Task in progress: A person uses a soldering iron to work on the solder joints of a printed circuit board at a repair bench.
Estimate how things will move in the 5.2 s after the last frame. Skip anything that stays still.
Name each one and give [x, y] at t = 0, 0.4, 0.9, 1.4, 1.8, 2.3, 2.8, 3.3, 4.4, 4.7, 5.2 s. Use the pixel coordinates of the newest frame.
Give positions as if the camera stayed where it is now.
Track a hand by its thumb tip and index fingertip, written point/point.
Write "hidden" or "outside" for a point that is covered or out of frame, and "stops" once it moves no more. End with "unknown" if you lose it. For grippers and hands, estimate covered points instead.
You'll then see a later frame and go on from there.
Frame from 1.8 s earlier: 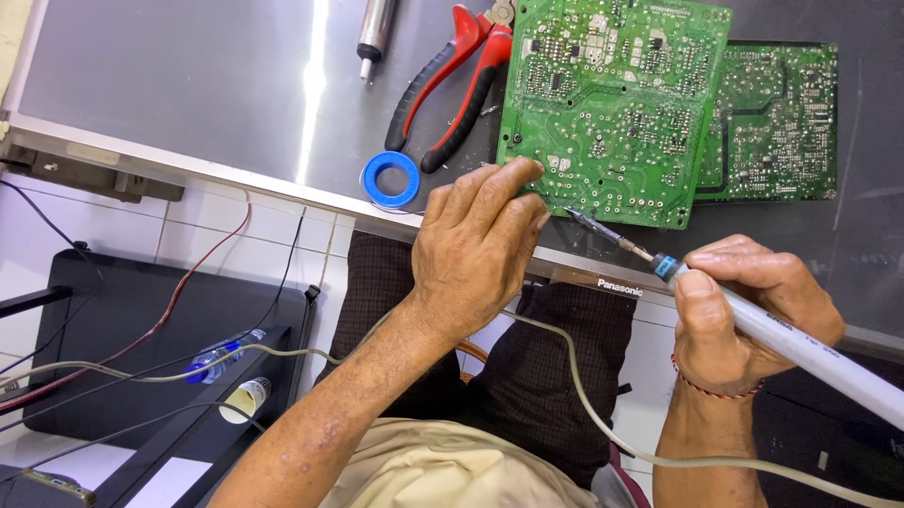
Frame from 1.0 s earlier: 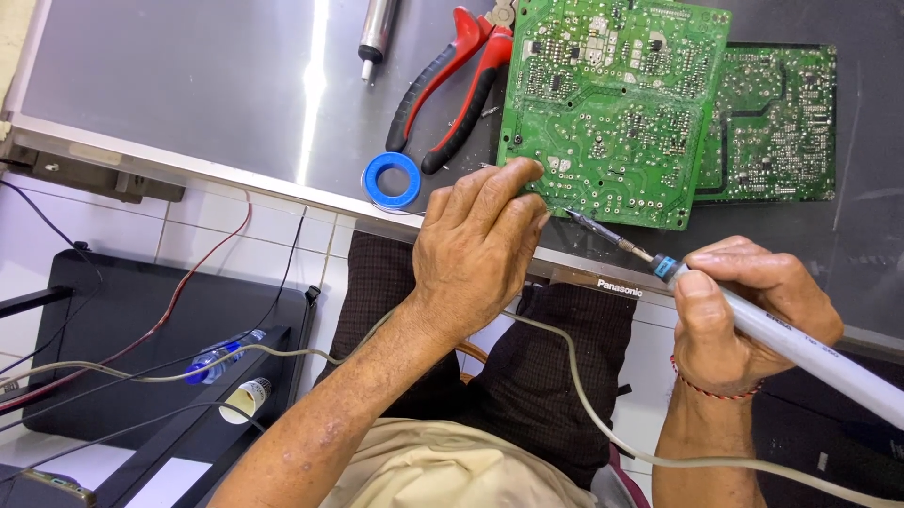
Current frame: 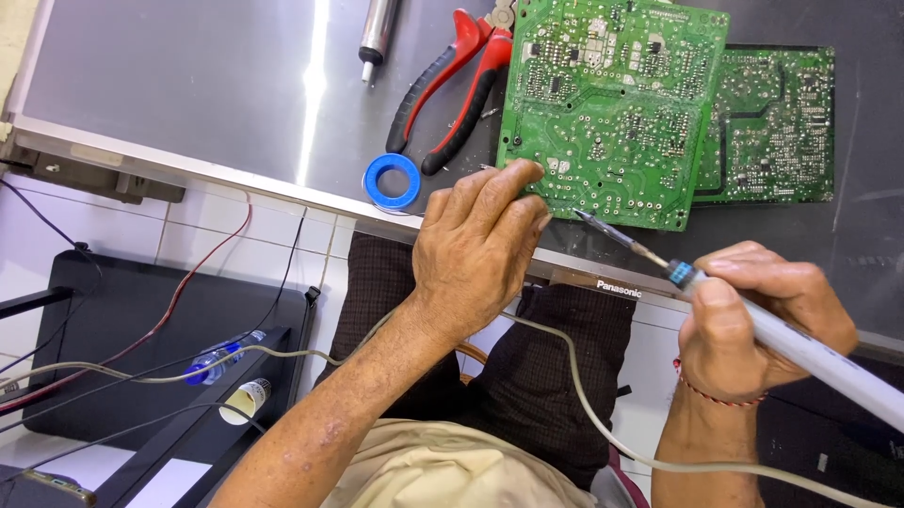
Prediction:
grey soldering iron: [763, 325] [760, 321] [762, 324] [759, 322] [760, 318] [761, 328] [748, 321] [750, 321] [748, 320] stops
left hand: [545, 207]/[536, 210] [552, 204]/[542, 208] [535, 199]/[536, 198] [541, 196]/[534, 192] [522, 196]/[531, 196] [554, 206]/[549, 196] stops
right hand: [712, 279]/[726, 276] [712, 273]/[722, 270] [707, 275]/[716, 271] [705, 276]/[714, 273] [711, 269]/[719, 269] [708, 278]/[715, 275] [702, 271]/[709, 268] [698, 269]/[706, 266] [695, 270]/[703, 264] stops

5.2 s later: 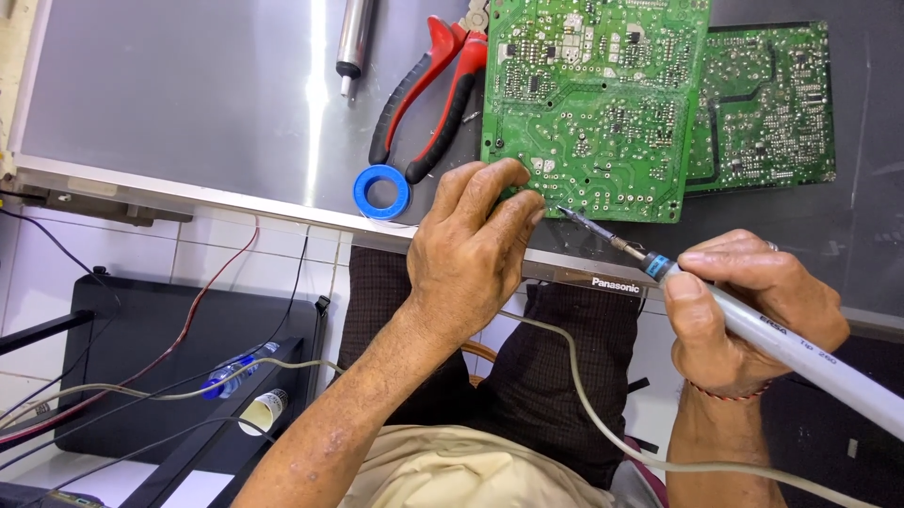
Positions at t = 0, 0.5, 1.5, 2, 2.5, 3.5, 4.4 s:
grey soldering iron: [740, 319] [740, 319] [742, 321] [785, 301] [773, 237] [773, 249] [785, 243]
bright green square circuit board: [593, 106] [593, 106] [593, 106] [593, 106] [593, 106] [593, 106] [589, 86]
thin silver solder wire: [548, 207] [545, 208] [542, 207] [535, 201] [519, 197] [481, 191] [544, 146]
left hand: [538, 202]/[534, 202] [526, 198]/[532, 198] [528, 199]/[531, 197] [516, 200]/[522, 196] [500, 205]/[505, 195] [449, 209]/[469, 192] [541, 162]/[542, 147]
right hand: [683, 266]/[694, 258] [683, 266]/[694, 258] [684, 268]/[692, 262] [741, 268]/[743, 264] [777, 226]/[753, 210] [765, 227]/[751, 218] [757, 219]/[752, 210]

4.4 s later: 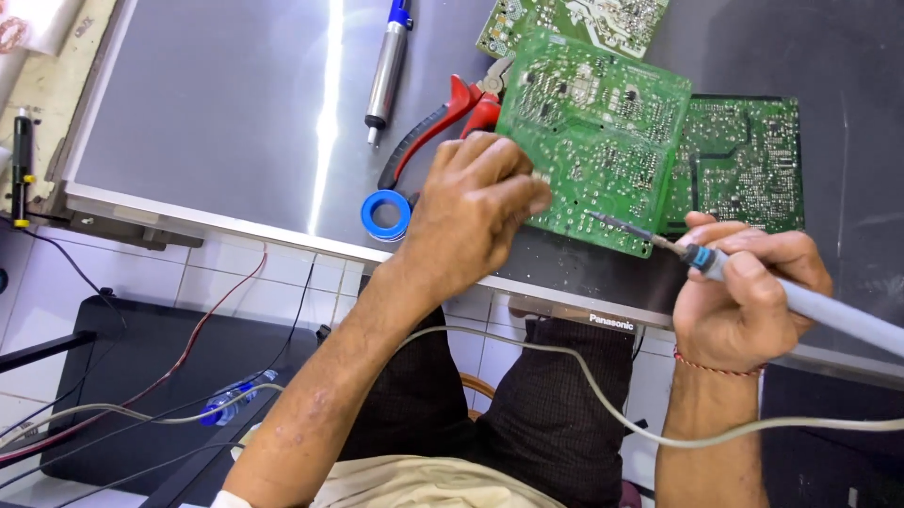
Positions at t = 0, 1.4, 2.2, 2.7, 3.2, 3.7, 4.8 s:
grey soldering iron: [763, 286] [757, 293] [749, 299] [731, 329] [724, 326] [737, 340] [723, 350]
left hand: [545, 207]/[545, 194] [533, 204]/[545, 181] [519, 191]/[536, 196] [521, 193]/[534, 198] [525, 195]/[537, 200] [528, 190]/[541, 195] [534, 197]/[540, 198]
right hand: [738, 265]/[733, 256] [715, 267]/[722, 260] [711, 275]/[714, 271] [693, 297]/[705, 294] [682, 291]/[701, 292] [705, 310]/[721, 305] [678, 302]/[692, 305]

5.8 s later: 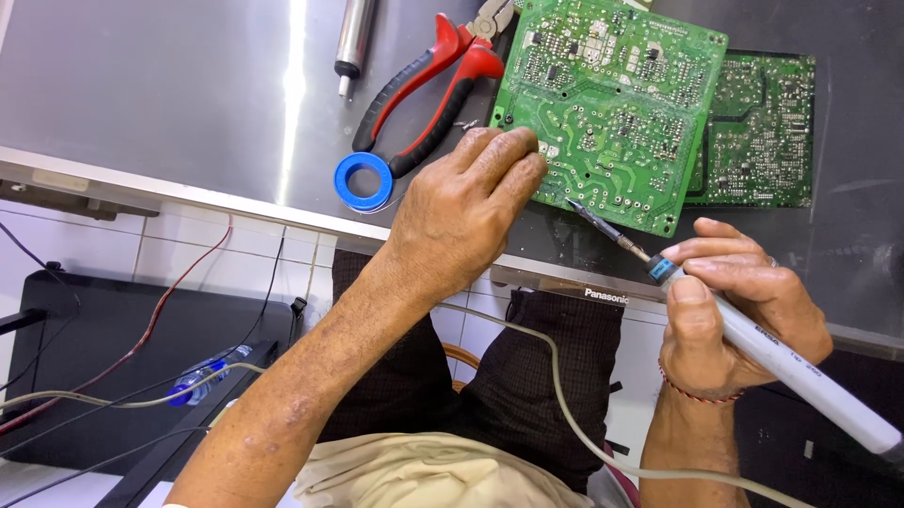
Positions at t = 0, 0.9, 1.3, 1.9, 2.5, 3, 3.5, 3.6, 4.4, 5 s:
right hand: [686, 276]/[699, 275] [698, 273]/[712, 275] [705, 271]/[718, 274] [696, 270]/[711, 275] [691, 270]/[706, 270] [687, 269]/[702, 269] [686, 269]/[699, 269] [685, 269]/[700, 269] [686, 269]/[702, 269] [693, 264]/[704, 264]

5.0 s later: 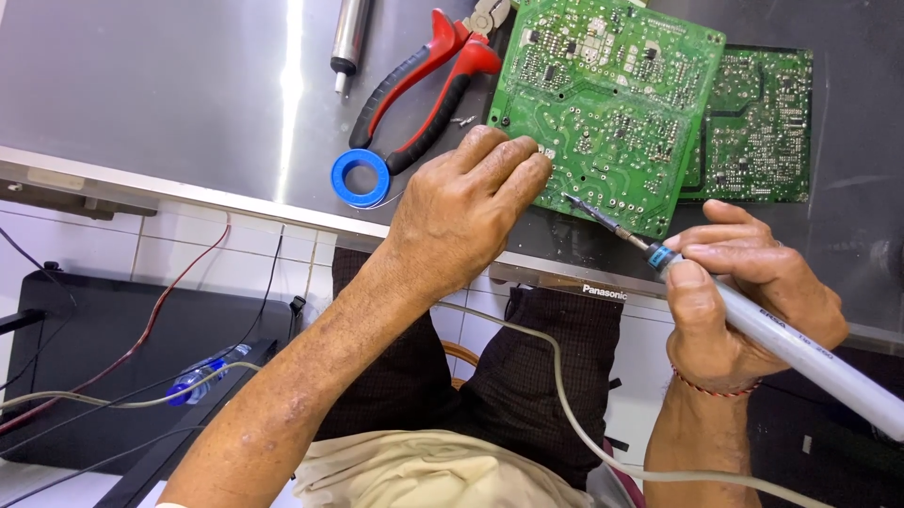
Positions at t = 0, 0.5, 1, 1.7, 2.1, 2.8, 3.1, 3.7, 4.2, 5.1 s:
grey soldering iron: [737, 310] [738, 311] [745, 311] [772, 311] [785, 285] [760, 282] stops
left hand: [537, 161]/[542, 163] [538, 158]/[539, 169] [536, 157]/[542, 165] [523, 155]/[531, 131] [525, 151]/[537, 159] [539, 154]/[541, 154] [538, 153]/[542, 154] [544, 156]/[545, 155] [544, 155]/[545, 157] [540, 154]/[539, 164]
right hand: [690, 259]/[701, 259] [689, 259]/[702, 259] [694, 257]/[705, 260] [726, 264]/[743, 265] [745, 248]/[771, 253] [707, 234]/[726, 237] [703, 234]/[718, 238] [699, 235]/[713, 239] [698, 237]/[709, 237] [698, 234]/[717, 237]

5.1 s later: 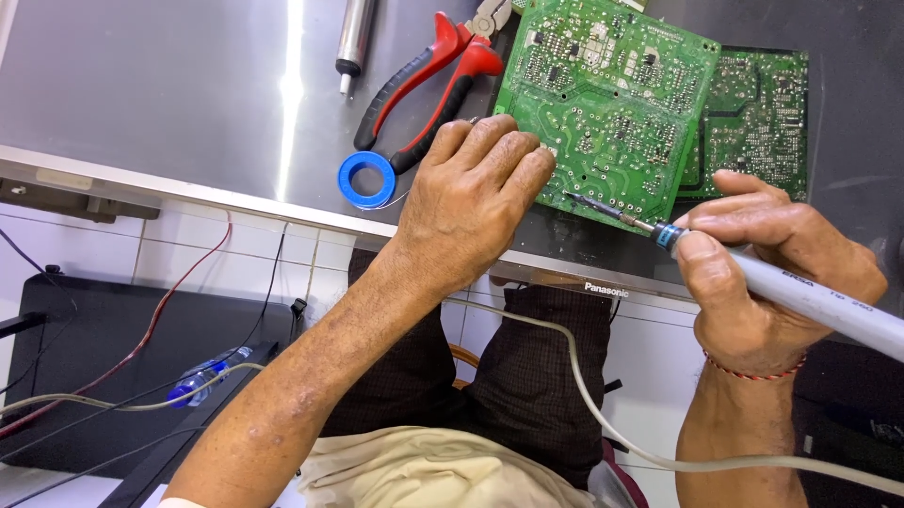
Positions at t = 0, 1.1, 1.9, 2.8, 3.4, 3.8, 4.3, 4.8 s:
grey soldering iron: [751, 275] [750, 272] [753, 275] [809, 283] [749, 254] [721, 245] [697, 239] [721, 238]
bright green square circuit board: [600, 119] [600, 119] [600, 119] [600, 119] [600, 114] [600, 119] [564, 116] [557, 100]
thin silver solder wire: hidden hidden hidden hidden [508, 165] [492, 179] [320, 189] [320, 189]
left hand: [541, 153]/[540, 162] [543, 156]/[540, 162] [543, 154]/[539, 164] [535, 152]/[539, 151] [519, 145]/[482, 104] [501, 151]/[485, 151] [477, 178]/[459, 163] [462, 189]/[444, 164]
right hand: [696, 229]/[714, 232] [698, 228]/[711, 231] [700, 229]/[711, 230] [769, 246]/[785, 246] [659, 237]/[725, 207] [633, 230]/[709, 188] [612, 231]/[681, 184] [643, 221]/[706, 179]

